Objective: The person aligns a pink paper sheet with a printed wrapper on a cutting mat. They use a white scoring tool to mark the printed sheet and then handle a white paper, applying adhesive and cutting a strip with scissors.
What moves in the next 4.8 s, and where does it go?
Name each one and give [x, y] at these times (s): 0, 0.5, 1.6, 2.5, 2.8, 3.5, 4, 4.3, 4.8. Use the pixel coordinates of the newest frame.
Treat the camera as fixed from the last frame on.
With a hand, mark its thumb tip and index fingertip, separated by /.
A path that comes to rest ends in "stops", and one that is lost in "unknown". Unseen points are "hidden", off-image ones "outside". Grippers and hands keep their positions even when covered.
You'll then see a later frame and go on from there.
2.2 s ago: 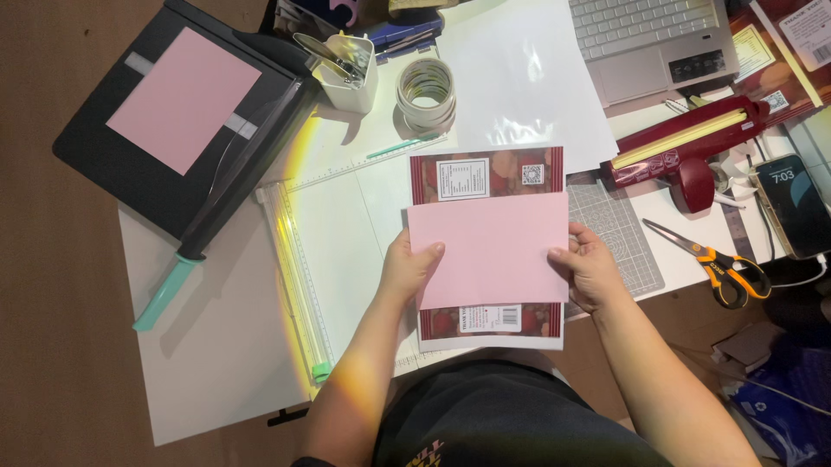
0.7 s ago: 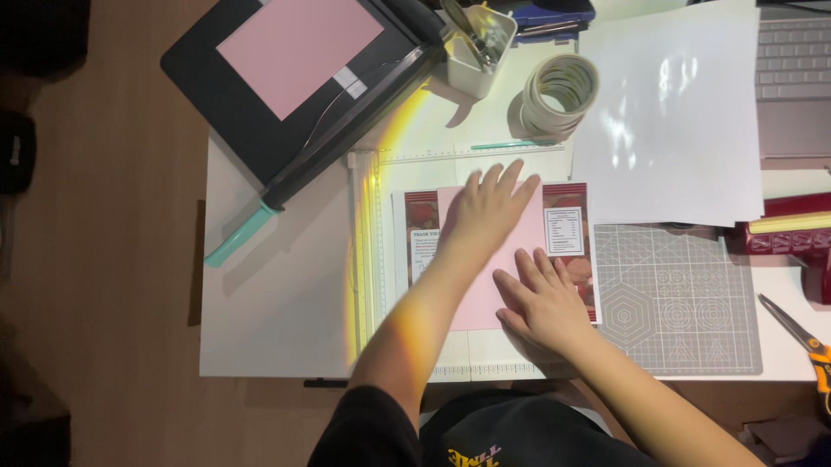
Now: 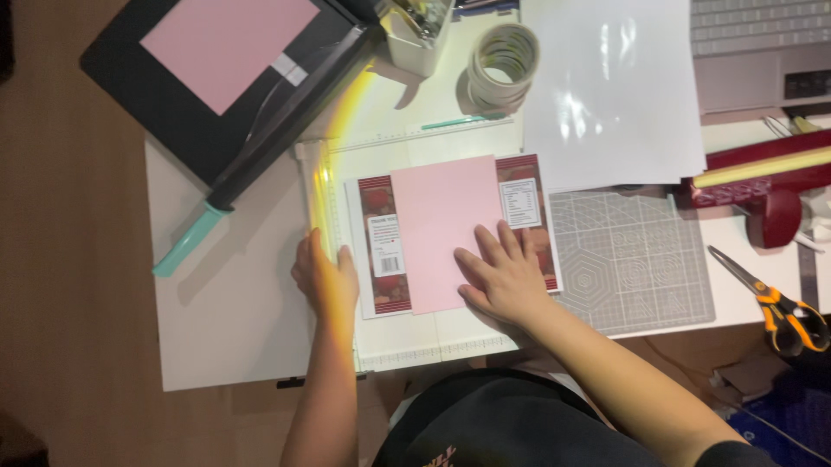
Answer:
pink paper sheet: [451, 235] [476, 239] [469, 220] [464, 210] stops
dark red printed wrapper sheet: [452, 236] [478, 241] [473, 221] [464, 207] stops
white and mint paper trimmer board: [428, 246] [455, 247] [449, 243] stops
left hand: [345, 252]/[317, 233] [365, 258]/[346, 238] [468, 236]/[456, 201] [458, 198]/[432, 163] [455, 196]/[430, 162] [457, 195]/[428, 161] [455, 194]/[427, 159] [455, 194]/[427, 158] [452, 230]/[424, 198]
right hand: [459, 288]/[456, 251] [490, 293]/[485, 257] [484, 267]/[484, 230] [472, 247]/[475, 206] [470, 245]/[473, 204] [470, 244]/[474, 203] [482, 222]/[488, 191] [492, 179]/[496, 152] [459, 234]/[456, 198]

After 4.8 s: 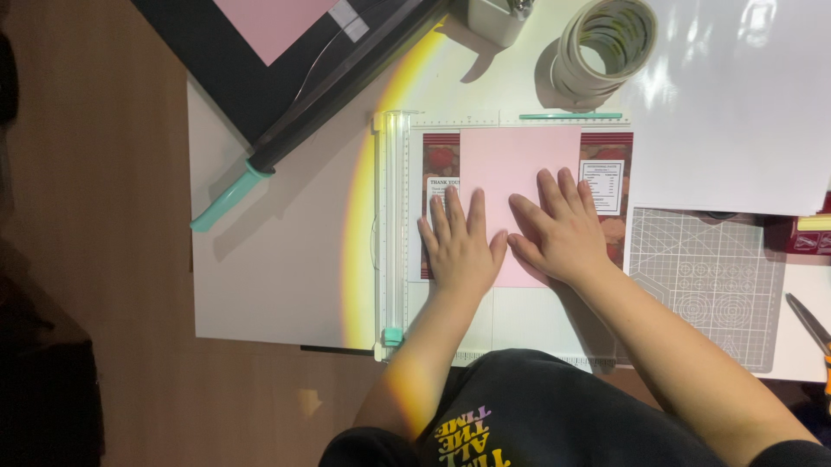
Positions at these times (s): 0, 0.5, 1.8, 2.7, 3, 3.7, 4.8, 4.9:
left hand: [504, 233]/[479, 193] [501, 258]/[471, 215] [505, 187]/[468, 143] [500, 185]/[487, 147] [558, 192]/[568, 153] [565, 197]/[560, 152] stops
right hand: [510, 238]/[514, 197] [510, 237]/[514, 198] [511, 232]/[517, 192] [538, 216]/[535, 185] [541, 212]/[544, 183] [562, 203]/[567, 180] stops

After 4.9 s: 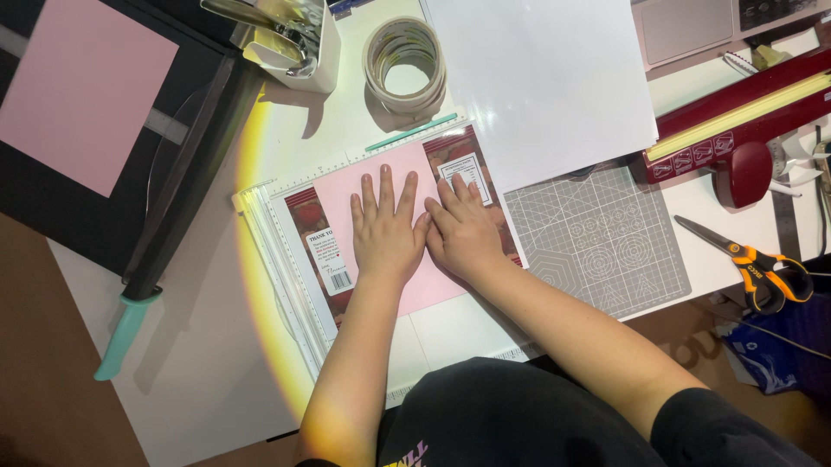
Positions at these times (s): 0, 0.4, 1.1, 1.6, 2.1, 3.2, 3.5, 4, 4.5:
white pen-shaped scoring tool: hidden hidden hidden [775, 154] [779, 167] [525, 235] [442, 242] [458, 243] [463, 285]
right hand: [431, 218]/[427, 199] [461, 212]/[451, 197] [734, 176]/[771, 157] [769, 181]/[772, 167] [774, 176]/[782, 159] [522, 203]/[511, 196] [424, 233]/[426, 220] [435, 233]/[438, 231] [446, 279]/[450, 274]

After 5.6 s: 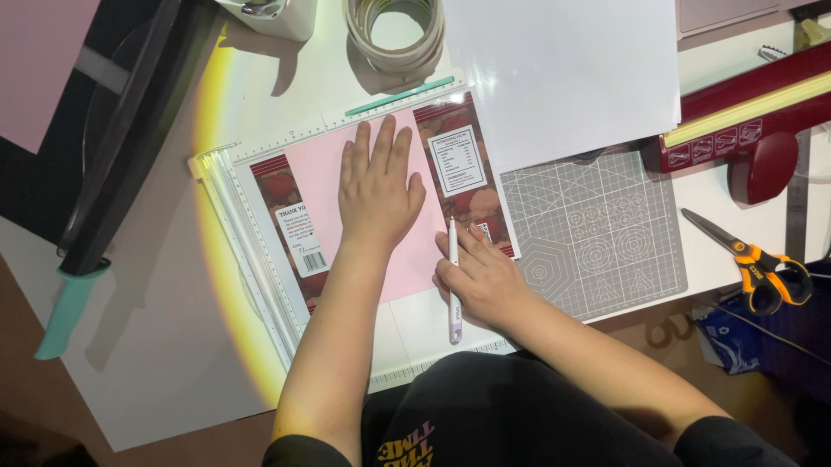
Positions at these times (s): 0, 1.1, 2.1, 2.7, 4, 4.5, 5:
white pen-shaped scoring tool: [454, 280] [455, 281] [454, 278] [472, 287] [462, 278] stops
left hand: [414, 176]/[406, 129] [412, 176]/[404, 131] [410, 177]/[405, 133] [414, 175]/[406, 132] [363, 235]/[317, 205] [340, 186]/[278, 159] [337, 185]/[298, 151]

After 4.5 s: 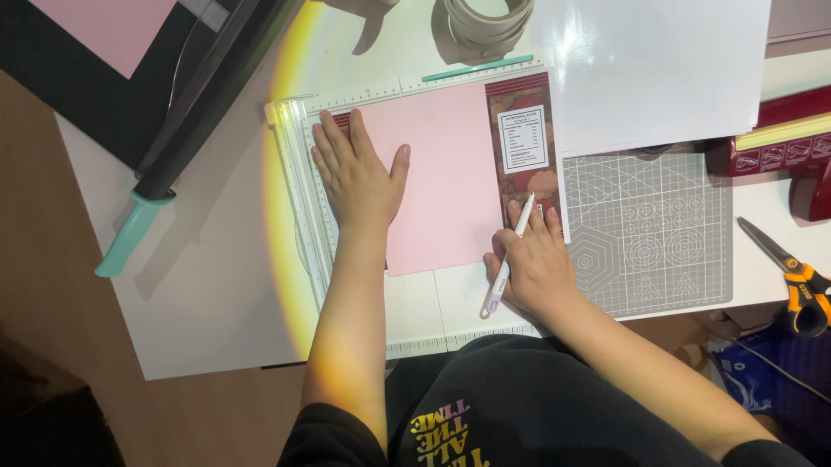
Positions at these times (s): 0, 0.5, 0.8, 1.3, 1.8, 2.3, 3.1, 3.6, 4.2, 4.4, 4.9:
left hand: [407, 149]/[352, 114] [405, 147]/[373, 108] [422, 146]/[436, 119] [486, 147]/[480, 101] stops

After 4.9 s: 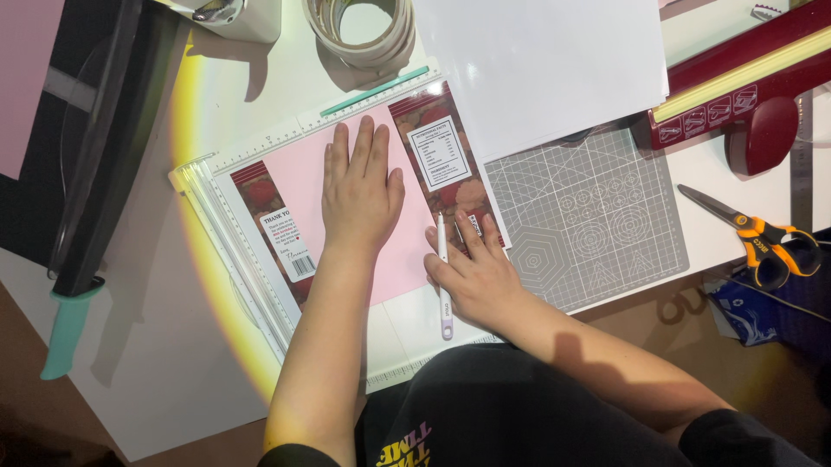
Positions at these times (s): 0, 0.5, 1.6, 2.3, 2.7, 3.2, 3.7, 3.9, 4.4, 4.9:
white pen-shaped scoring tool: [444, 276] [444, 276] [443, 275] [443, 275] [474, 304] [466, 333] [499, 226] [456, 160] [430, 146] [428, 149]
left hand: [397, 169]/[383, 126] [397, 169]/[385, 125] [398, 169]/[384, 125] [397, 168]/[383, 124] [398, 170]/[384, 126] [400, 174]/[382, 127] [429, 233]/[382, 134] stops
right hand: [426, 274]/[428, 258] [425, 275]/[428, 256] [425, 276]/[426, 256] [425, 275]/[426, 256] [451, 299]/[449, 294] [451, 340]/[446, 323] [469, 214]/[458, 197] [428, 150]/[430, 136] [403, 139]/[402, 122] [404, 142]/[403, 124]

